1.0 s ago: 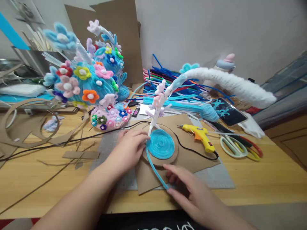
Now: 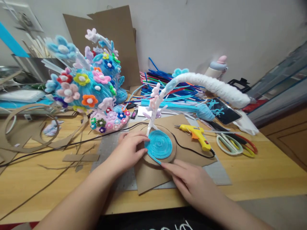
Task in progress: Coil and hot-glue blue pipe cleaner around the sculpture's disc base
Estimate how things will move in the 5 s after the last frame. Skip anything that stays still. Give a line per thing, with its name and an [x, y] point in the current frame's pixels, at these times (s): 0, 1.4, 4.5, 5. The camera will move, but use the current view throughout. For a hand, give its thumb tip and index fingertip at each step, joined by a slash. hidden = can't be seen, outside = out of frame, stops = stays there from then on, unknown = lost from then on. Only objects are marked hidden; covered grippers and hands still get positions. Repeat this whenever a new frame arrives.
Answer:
long blue pipe cleaner: [159, 162] [165, 159] hidden [189, 158]
left hand: [145, 150]/[151, 142] [138, 156]/[151, 154] [155, 171]/[158, 161] [155, 170]/[159, 160]
right hand: [174, 173]/[160, 165] [172, 161]/[164, 161] unknown

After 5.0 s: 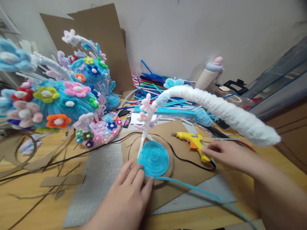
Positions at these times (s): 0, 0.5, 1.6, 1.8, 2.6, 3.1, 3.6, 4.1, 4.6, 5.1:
yellow hot glue gun: [195, 142] [187, 126] stops
long blue pipe cleaner: [192, 188] [192, 188] [199, 172] [197, 166] [186, 149] [180, 143] [179, 137] stops
left hand: [151, 193]/[155, 180] [151, 194]/[155, 180] [151, 196]/[159, 179] [152, 197]/[159, 178] [153, 197]/[159, 178] [152, 196]/[159, 179] [149, 194]/[160, 178] [164, 197]/[170, 181] [169, 189]/[172, 177] [174, 192]/[177, 169]
right hand: [202, 150]/[210, 157] [191, 134]/[194, 135] [179, 169]/[183, 175] [177, 165]/[180, 169] [170, 157]/[175, 159] [170, 148]/[174, 152] [167, 148]/[170, 152] [167, 148]/[169, 152] [166, 148]/[167, 151] [166, 147]/[167, 150]

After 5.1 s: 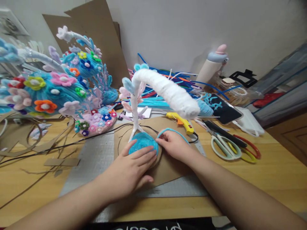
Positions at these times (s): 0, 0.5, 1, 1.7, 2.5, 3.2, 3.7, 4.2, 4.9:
long blue pipe cleaner: [168, 129] [166, 129] [166, 122] stops
left hand: [154, 178]/[161, 159] [158, 177]/[161, 159] [157, 176]/[161, 158] [156, 177]/[161, 159] [158, 170]/[161, 148] [156, 166]/[160, 155] [166, 172]/[162, 146] [172, 189]/[173, 174] [178, 190]/[170, 160]
right hand: [156, 139]/[156, 142] [160, 137]/[164, 145] [159, 131]/[159, 133] [154, 132]/[154, 135] stops

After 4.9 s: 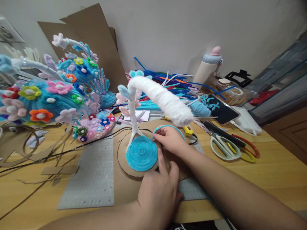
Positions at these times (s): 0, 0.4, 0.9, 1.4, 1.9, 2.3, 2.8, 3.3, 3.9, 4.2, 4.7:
left hand: [179, 194]/[170, 163] [184, 209]/[171, 162] [182, 207]/[169, 160] [167, 203]/[169, 174] [152, 188]/[158, 177] [151, 189]/[158, 174] [154, 187]/[158, 159] [150, 187]/[156, 165] [127, 185]/[122, 158] [129, 189]/[132, 163] [120, 169]/[115, 150]

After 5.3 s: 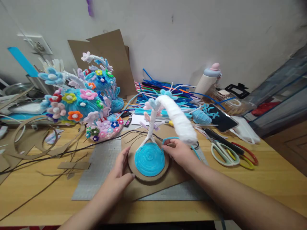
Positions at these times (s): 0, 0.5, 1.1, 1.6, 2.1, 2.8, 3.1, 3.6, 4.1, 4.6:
long blue pipe cleaner: [173, 137] [190, 162] [188, 176] [186, 178] [183, 175] [180, 171] [179, 169] [180, 171] stops
white arched sculpture with blue disc base: [149, 160] [148, 164] [146, 157] [145, 156] stops
left hand: [131, 173]/[131, 147] [142, 190]/[144, 144] [143, 169]/[145, 142] [137, 176]/[135, 140] [139, 184]/[147, 174] [139, 184]/[150, 173] [143, 186]/[150, 173] stops
right hand: [162, 146]/[163, 147] [166, 161]/[166, 160] [170, 182]/[164, 172] [168, 188]/[168, 164] [162, 180]/[161, 172] [159, 166]/[159, 167] [161, 167]/[160, 171] [162, 165]/[161, 169] [162, 164]/[161, 167] [161, 163]/[161, 166]

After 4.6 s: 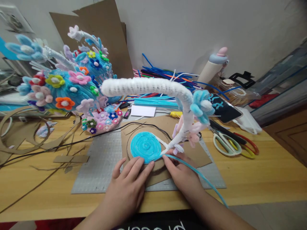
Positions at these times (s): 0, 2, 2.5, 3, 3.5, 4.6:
yellow hot glue gun: [177, 114] [242, 161] [187, 179] [177, 177] [174, 177] [179, 177]
long blue pipe cleaner: [189, 165] [150, 166] stops
left hand: [146, 179]/[154, 164] [142, 179]/[150, 166] [142, 179]/[149, 167] [140, 178]/[148, 167] stops
right hand: [164, 155]/[163, 157] [218, 164]/[215, 157] [178, 186]/[181, 179] [170, 186]/[177, 180] [167, 185]/[175, 178] [170, 183]/[179, 179]

